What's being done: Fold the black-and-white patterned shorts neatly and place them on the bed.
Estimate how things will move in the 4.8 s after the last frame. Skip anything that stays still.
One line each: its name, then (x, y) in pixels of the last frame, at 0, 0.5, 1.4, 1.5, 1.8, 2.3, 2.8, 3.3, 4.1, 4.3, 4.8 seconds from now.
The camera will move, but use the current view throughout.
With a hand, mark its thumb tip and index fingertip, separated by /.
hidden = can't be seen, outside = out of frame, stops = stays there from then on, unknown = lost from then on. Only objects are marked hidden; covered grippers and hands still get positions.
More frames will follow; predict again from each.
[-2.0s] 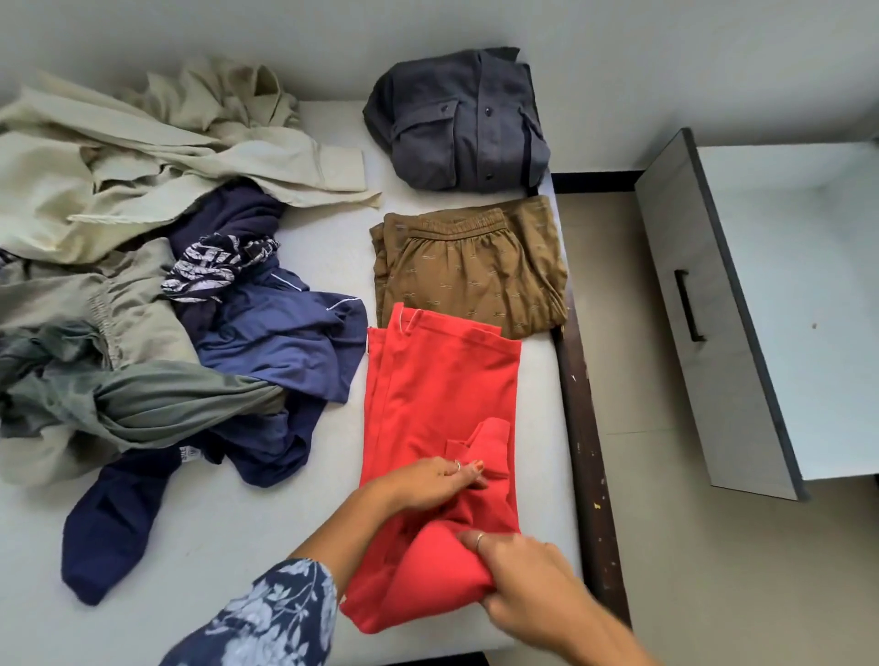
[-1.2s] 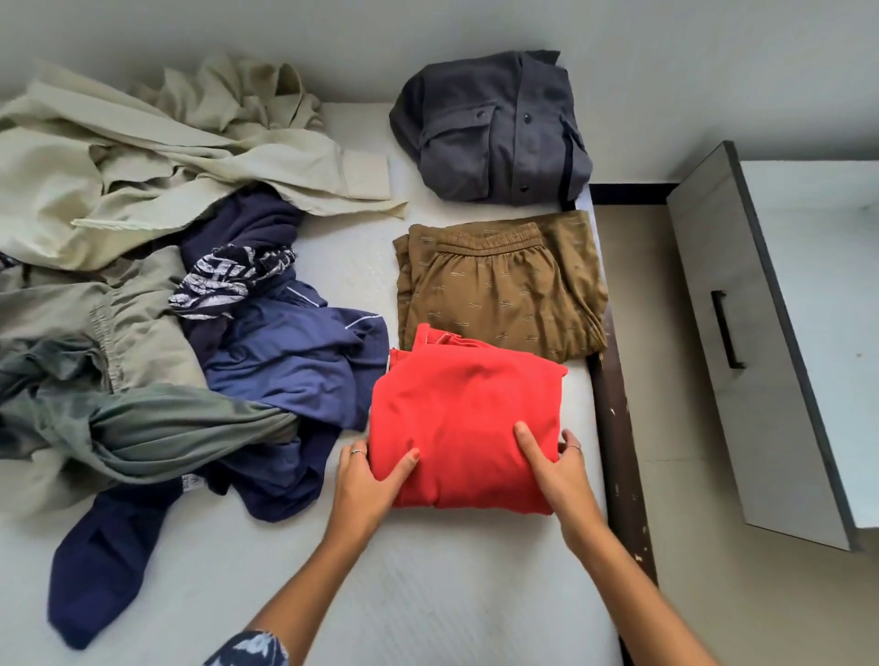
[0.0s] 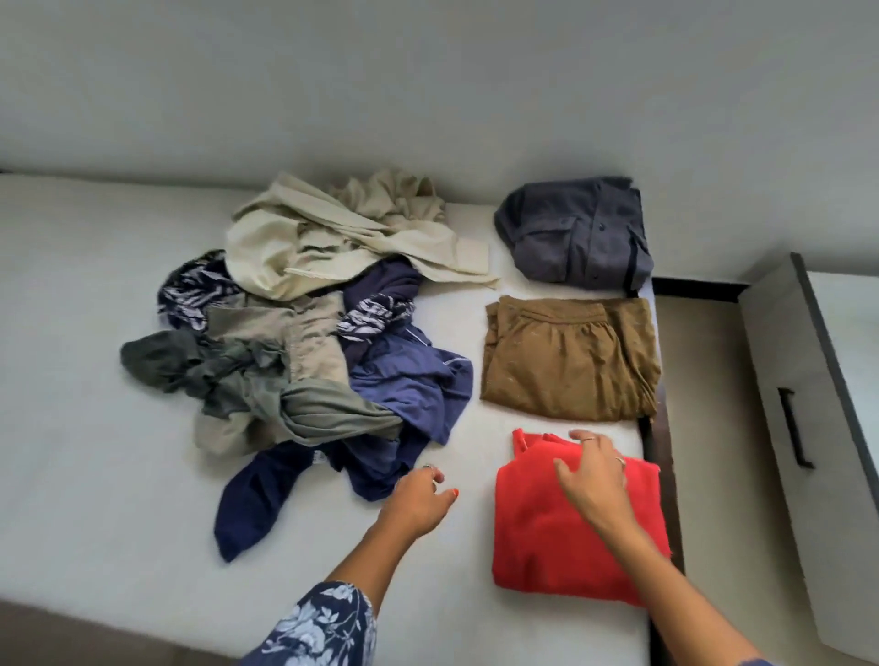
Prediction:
black-and-white leaf-patterned shorts: (374, 317) (374, 317) (326, 291) (276, 256) (5, 77) outside hidden hidden hidden hidden hidden
left hand: (456, 489)/(440, 481) (306, 396)/(304, 376) (213, 355)/(223, 331) (184, 343)/(192, 315) (116, 251)/(98, 208) outside unknown
right hand: (558, 464)/(572, 439) (401, 392)/(406, 369) (329, 278)/(325, 256) (280, 239)/(253, 221) outside unknown

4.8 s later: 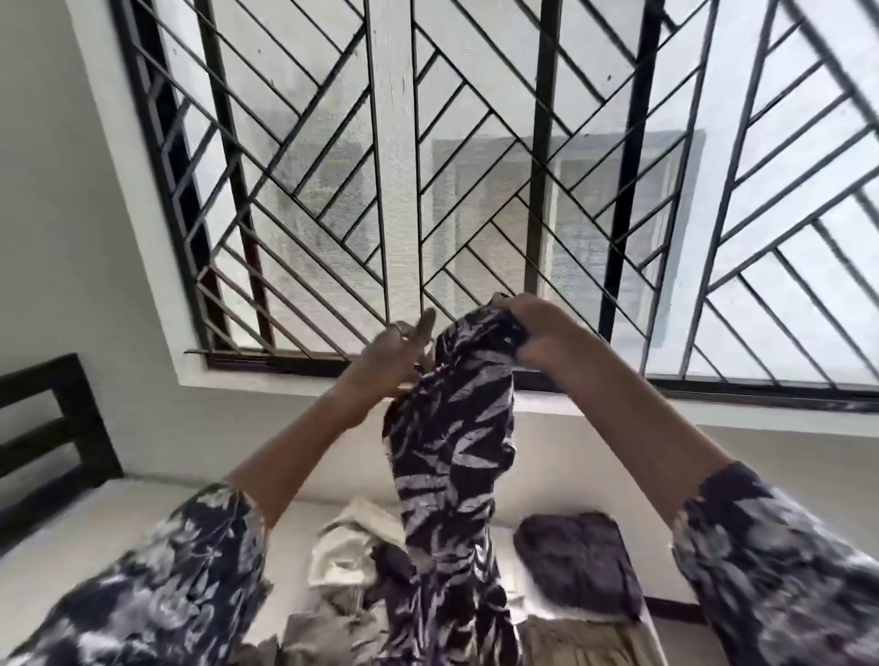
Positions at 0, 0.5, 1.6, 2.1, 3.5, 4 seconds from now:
black-and-white leaf-patterned shorts: (453, 460) (481, 446) (390, 460) (442, 427) (467, 435) (480, 414)
left hand: (439, 312)/(433, 356) (424, 344)/(436, 348) (386, 298)/(385, 293) (371, 292)/(430, 305) (448, 260)/(454, 267) (433, 222)/(406, 206)
right hand: (490, 303)/(486, 312) (522, 328)/(529, 337) (445, 352)/(442, 339) (518, 210)/(511, 204) (494, 270)/(495, 251) (511, 198)/(513, 181)

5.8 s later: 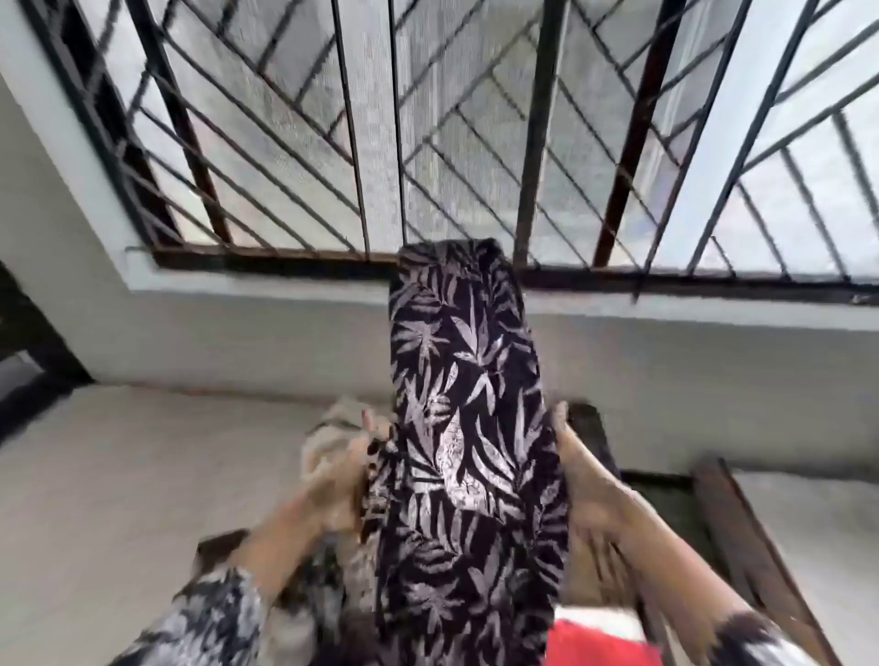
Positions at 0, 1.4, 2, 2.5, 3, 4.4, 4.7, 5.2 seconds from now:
black-and-white leaf-patterned shorts: (467, 460) (489, 556) (498, 543) (505, 586) (498, 654) outside outside outside
left hand: (397, 421)/(404, 459) (426, 468)/(436, 438) (453, 487)/(459, 489) (436, 505)/(443, 502) outside (447, 631)/(430, 603) outside outside
right hand: (556, 397)/(487, 433) (546, 479)/(544, 483) (585, 512)/(555, 492) (581, 522)/(583, 522) outside (525, 652)/(525, 621) outside outside

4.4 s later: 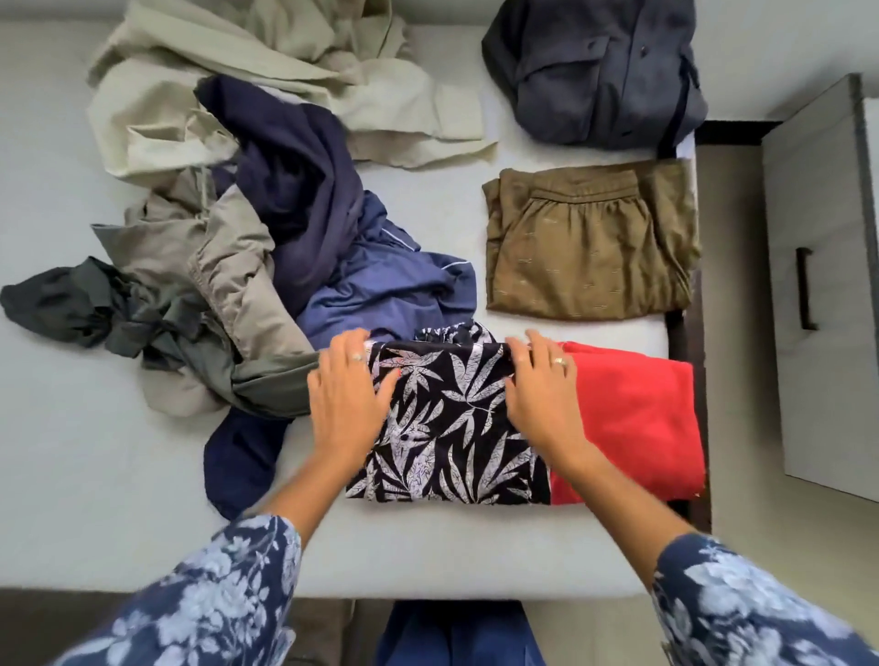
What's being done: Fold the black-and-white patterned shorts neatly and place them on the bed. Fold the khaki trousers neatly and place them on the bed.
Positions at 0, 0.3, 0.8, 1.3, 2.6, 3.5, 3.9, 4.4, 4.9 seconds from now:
black-and-white leaf-patterned shorts: (450, 420) (446, 418) (443, 413) (501, 372) (587, 220) stops
khaki trousers: (206, 275) (206, 275) (206, 275) (206, 275) (206, 275) (53, 204) hidden hidden hidden
left hand: (394, 373)/(364, 340) (391, 463)/(364, 502) (403, 464)/(392, 470) (423, 310)/(396, 293) (274, 289)/(278, 266) outside/(21, 275) unknown
right hand: (509, 381)/(513, 344) (499, 510)/(486, 446) (486, 475)/(478, 457) (595, 337)/(565, 302) (429, 294)/(419, 293) (76, 213)/(95, 234) unknown

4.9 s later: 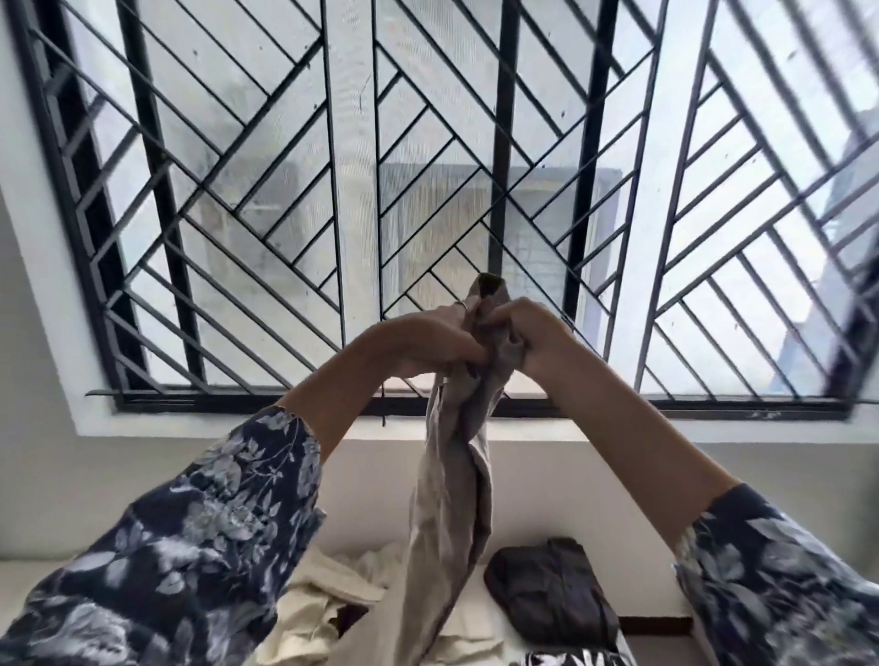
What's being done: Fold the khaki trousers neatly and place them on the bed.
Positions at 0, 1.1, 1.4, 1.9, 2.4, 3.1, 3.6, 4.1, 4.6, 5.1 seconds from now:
khaki trousers: (450, 481) (461, 420) (489, 470) (536, 475) (498, 473) (504, 318) (472, 290) (406, 421) (402, 266) (444, 662)
left hand: (484, 366)/(503, 330) (416, 314)/(458, 255) (414, 358)/(477, 360) (497, 332)/(508, 329) (524, 263)/(524, 244) (447, 2)/outside outside (343, 247)/(336, 241) (333, 75)/(315, 54) outside/(379, 634)
right hand: (478, 330)/(475, 316) (592, 239)/(593, 234) (573, 305)/(597, 288) (554, 306)/(566, 296) (544, 278)/(547, 263) outside outside (468, 238)/(474, 229) (514, 71)/(528, 61) (591, 643)/(574, 610)

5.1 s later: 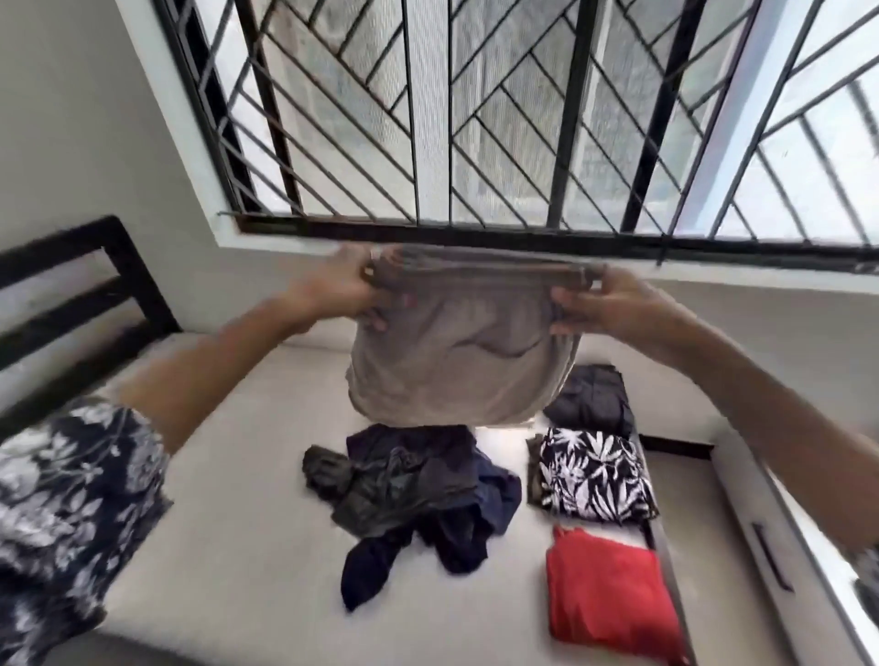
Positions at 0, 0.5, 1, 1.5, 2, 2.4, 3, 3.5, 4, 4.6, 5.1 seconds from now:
khaki trousers: (464, 343) (452, 473) (443, 480) (440, 485) (444, 489) (448, 520) (445, 457) (447, 459) (448, 464) (455, 460) (445, 428)
left hand: (408, 306)/(414, 284) (408, 552)/(411, 539) (424, 488)/(413, 498) (412, 528)/(395, 539) (399, 583)/(374, 599) (401, 620)/(377, 639) (396, 479)/(403, 480) (409, 442)/(399, 467) (412, 496)/(404, 501) (430, 433)/(432, 439) (387, 422)/(408, 445)
right hand: (553, 303)/(547, 288) (535, 546)/(534, 534) (494, 505)/(495, 500) (497, 556)/(517, 554) (490, 594)/(503, 606) (510, 628)/(525, 633) (519, 459)/(509, 467) (503, 446)/(507, 457) (458, 533)/(448, 495) (455, 496)/(464, 494) (449, 393)/(450, 392)

